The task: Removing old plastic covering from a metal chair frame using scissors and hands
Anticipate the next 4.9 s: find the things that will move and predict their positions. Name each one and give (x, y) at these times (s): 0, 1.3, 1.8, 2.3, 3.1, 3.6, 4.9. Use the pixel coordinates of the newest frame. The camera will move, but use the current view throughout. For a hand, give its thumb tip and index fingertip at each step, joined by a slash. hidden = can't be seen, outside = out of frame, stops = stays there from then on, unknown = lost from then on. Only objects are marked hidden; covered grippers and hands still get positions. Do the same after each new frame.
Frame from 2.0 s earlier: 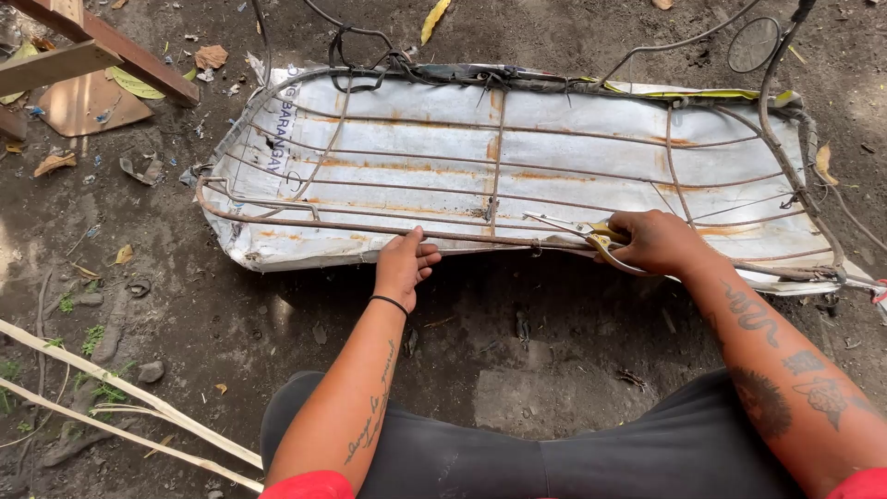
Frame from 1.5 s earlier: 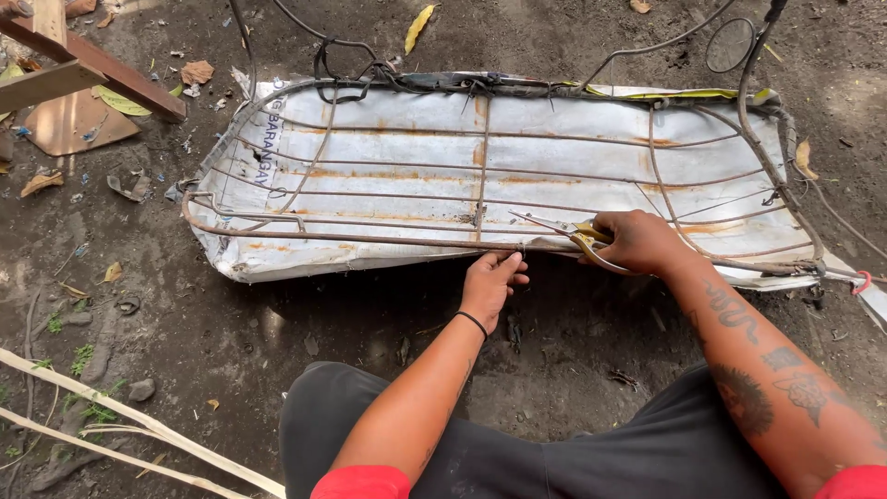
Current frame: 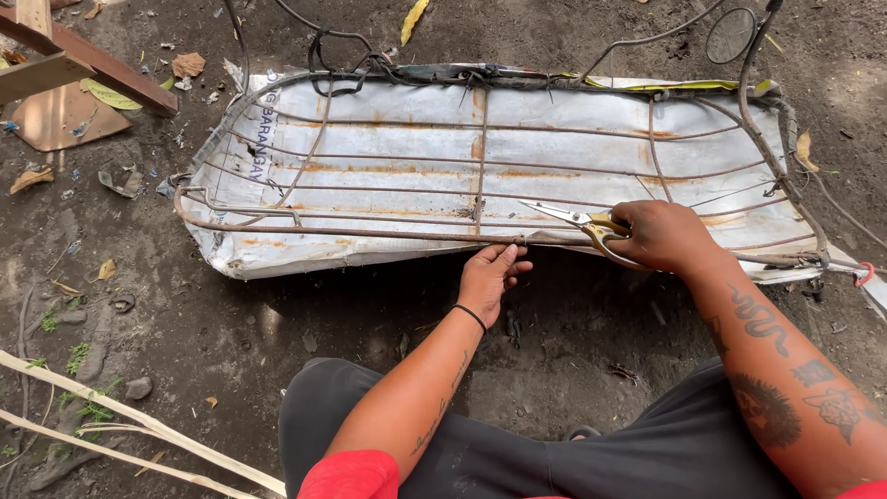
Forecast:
gold-handled scissors: (588, 225) (596, 258) (588, 264) (591, 263) (594, 242) (588, 238) (583, 245)
left hand: (515, 248)/(519, 249) (520, 248)/(526, 250) (521, 245)/(526, 248) (516, 241)/(523, 247) (519, 259)/(524, 245) (509, 273)/(519, 243) (511, 250)/(511, 249)
right hand: (604, 244)/(619, 232) (598, 261)/(628, 289) (586, 288)/(628, 303) (590, 272)/(625, 297) (604, 273)/(619, 242) (607, 256)/(617, 244) (590, 273)/(563, 229)

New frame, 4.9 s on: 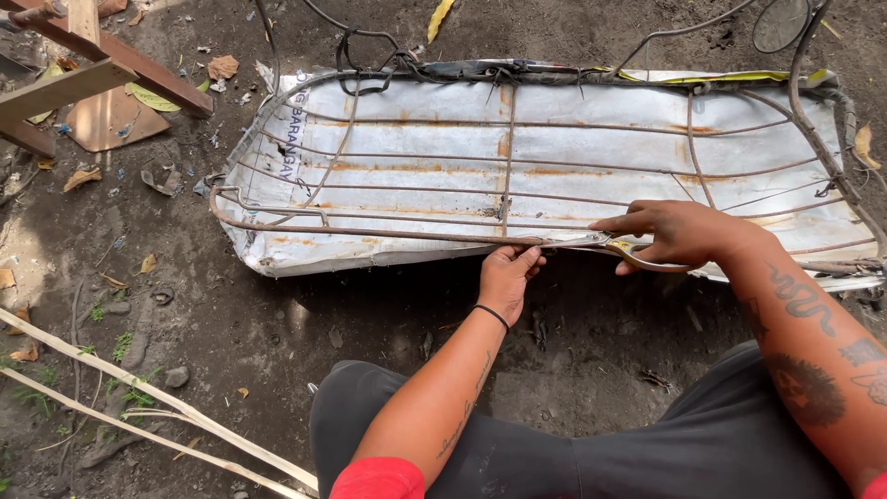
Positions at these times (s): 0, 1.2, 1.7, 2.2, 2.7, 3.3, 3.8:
gold-handled scissors: (613, 245) (608, 242) (640, 208) (617, 228) (636, 235) (633, 287) (599, 274)
left hand: (537, 250)/(536, 249) (538, 250)/(526, 248) (535, 251)/(526, 249) (544, 249)/(544, 251) (508, 242)/(523, 266) (496, 215)/(510, 260) (511, 222)/(510, 270)
right hand: (619, 275)/(591, 229) (626, 266)/(603, 230) (641, 229)/(628, 206) (618, 249)/(605, 222) (635, 258)/(631, 250) (623, 318)/(646, 280) (605, 298)/(613, 264)

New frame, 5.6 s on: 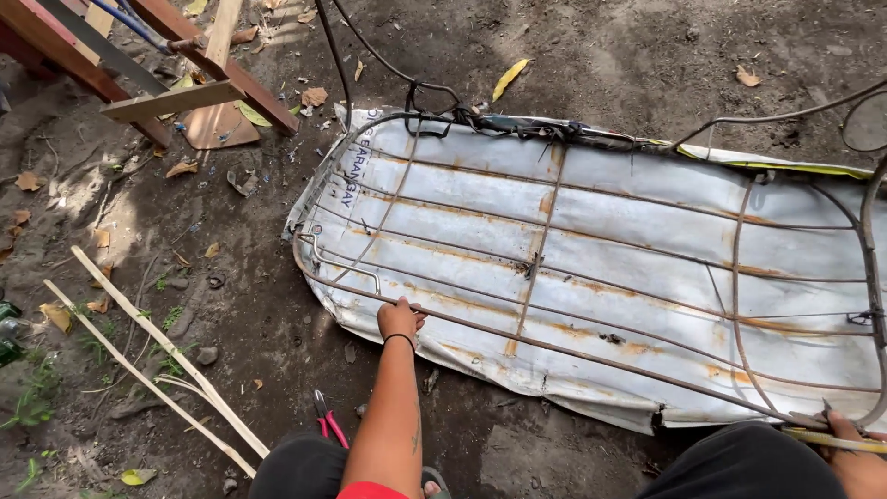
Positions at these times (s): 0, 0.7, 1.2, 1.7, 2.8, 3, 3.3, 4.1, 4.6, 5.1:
gold-handled scissors: (829, 439) (800, 398) (805, 381) hidden (361, 372) (362, 373) (371, 361) (351, 357) (365, 357) (360, 356)
rusty metal chair frame: (541, 249) (606, 249) (597, 248) (540, 270) stops
white plastic covering: (552, 263) (605, 265) (597, 257) (545, 273) stops
dark crumpled binding scrap: hidden hidden hidden (352, 326) (336, 348) (334, 347) (337, 346) (310, 365) (296, 374) (304, 372)
left hand: (401, 297)/(419, 308) (509, 376)/(519, 386) (183, 320)/(182, 323) (304, 322)/(288, 339) (328, 353)/(331, 343) (328, 354)/(331, 348) (329, 351)/(332, 346) (305, 373)/(305, 378) (288, 377)/(286, 378) (294, 375)/(293, 375)
right hand: (836, 408)/(857, 434) (810, 369)/(831, 383) (765, 367)/(774, 368) unknown

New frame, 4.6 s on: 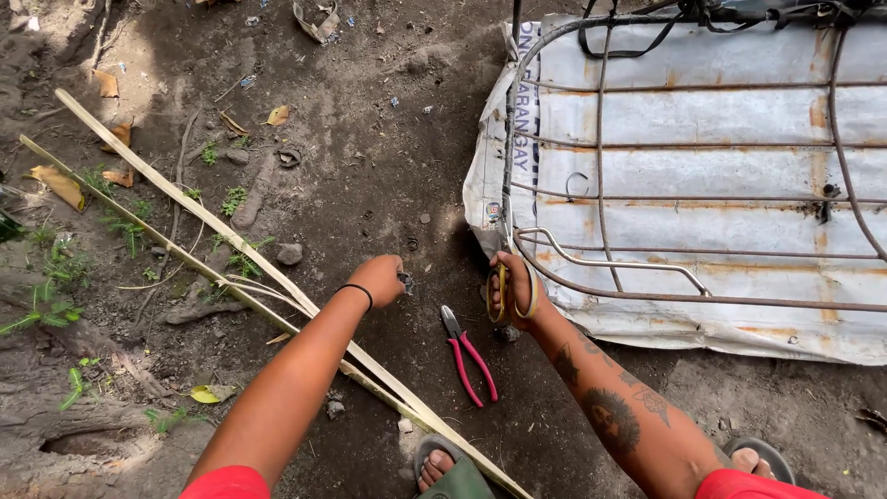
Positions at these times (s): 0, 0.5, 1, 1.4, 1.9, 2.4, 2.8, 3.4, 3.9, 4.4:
gold-handled scissors: (509, 266) (500, 264) (511, 254) (535, 257) (602, 337) (642, 225) (582, 279) (578, 326) (575, 366) (557, 363)
dark crumpled binding scrap: (406, 281) (421, 278) (424, 273) (425, 269) (421, 265) stops
left hand: (399, 284)/(396, 284) (413, 282)/(409, 281) (414, 280)/(412, 265) (417, 267)/(409, 250) (442, 277)/(434, 278) (461, 364)/(463, 347) (451, 300)/(441, 306) (497, 251)/(482, 243) (524, 307)/(533, 289) (516, 296)/(507, 291)
right hand: (500, 252)/(490, 262) (491, 254)/(481, 256) (485, 252)/(503, 240) (550, 281)/(543, 256) (596, 350)/(594, 333) (629, 237)/(635, 220) (562, 275)/(578, 271) (569, 325)/(572, 358) (571, 370)/(551, 367) (556, 366)/(538, 370)

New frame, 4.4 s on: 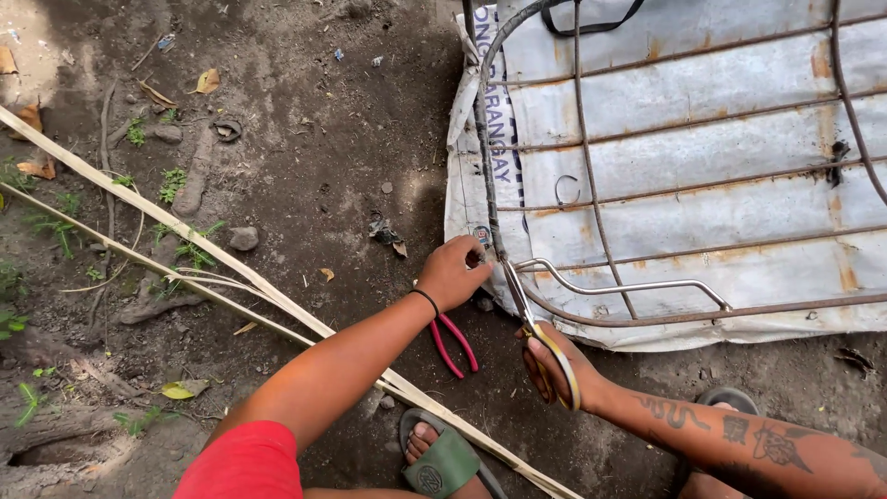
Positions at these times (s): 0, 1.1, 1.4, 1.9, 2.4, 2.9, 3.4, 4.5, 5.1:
gold-handled scissors: (534, 334) (518, 312) (528, 320) (529, 329) (514, 294) (502, 286) (511, 303) (508, 288) (506, 290)
small pale plastic strip: (486, 254) (486, 258) (486, 254) (486, 254) (486, 261) (483, 258) (447, 256) (436, 259) (435, 257)
left hand: (490, 264)/(480, 258) (482, 261)/(481, 257) (478, 257)/(479, 255) (477, 258)/(477, 254) (478, 260)/(478, 256) (474, 259)/(476, 255) (436, 258)/(438, 254) (428, 263)/(431, 257) (429, 260)/(431, 254)
right hand: (532, 338)/(515, 342) (508, 325)/(506, 322) (517, 327)/(515, 338) (516, 331)/(520, 334) (497, 303)/(494, 306) (484, 290)/(481, 303) (491, 301)/(490, 323) (526, 281)/(486, 294) (515, 286)/(485, 297)

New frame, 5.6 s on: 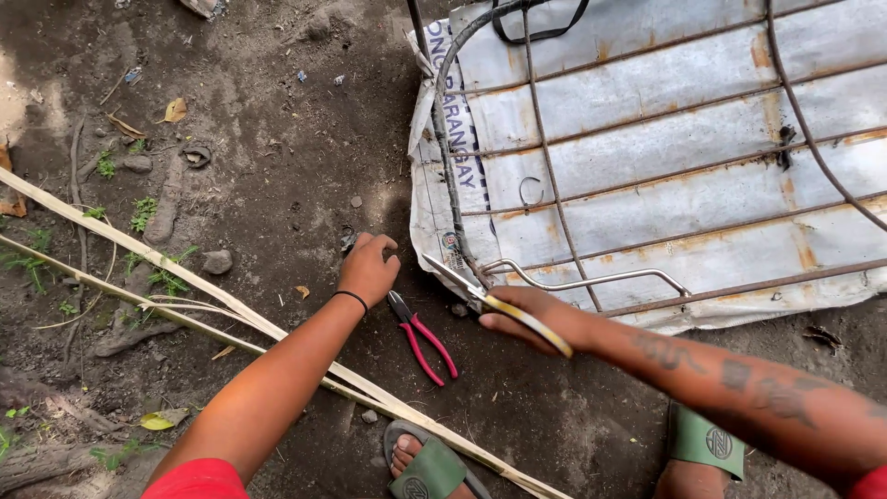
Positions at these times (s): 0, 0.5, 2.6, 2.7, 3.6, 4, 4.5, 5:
gold-handled scissors: (485, 299) hidden outside (707, 66) (580, 283) (601, 249) (598, 242) (600, 229)
rusty metal chair frame: (748, 118) (748, 118) (812, 6) (780, 38) (778, 51) stops
white plastic covering: (658, 155) (658, 155) (777, 76) (745, 105) (736, 127) stops
left hand: (394, 257)/(395, 250) (375, 144)/(375, 138) (338, 153)/(347, 162) (369, 156)/(360, 170) (495, 245)/(491, 239) (491, 249)/(494, 245) (494, 252)/(489, 245) (503, 257)/(499, 253)

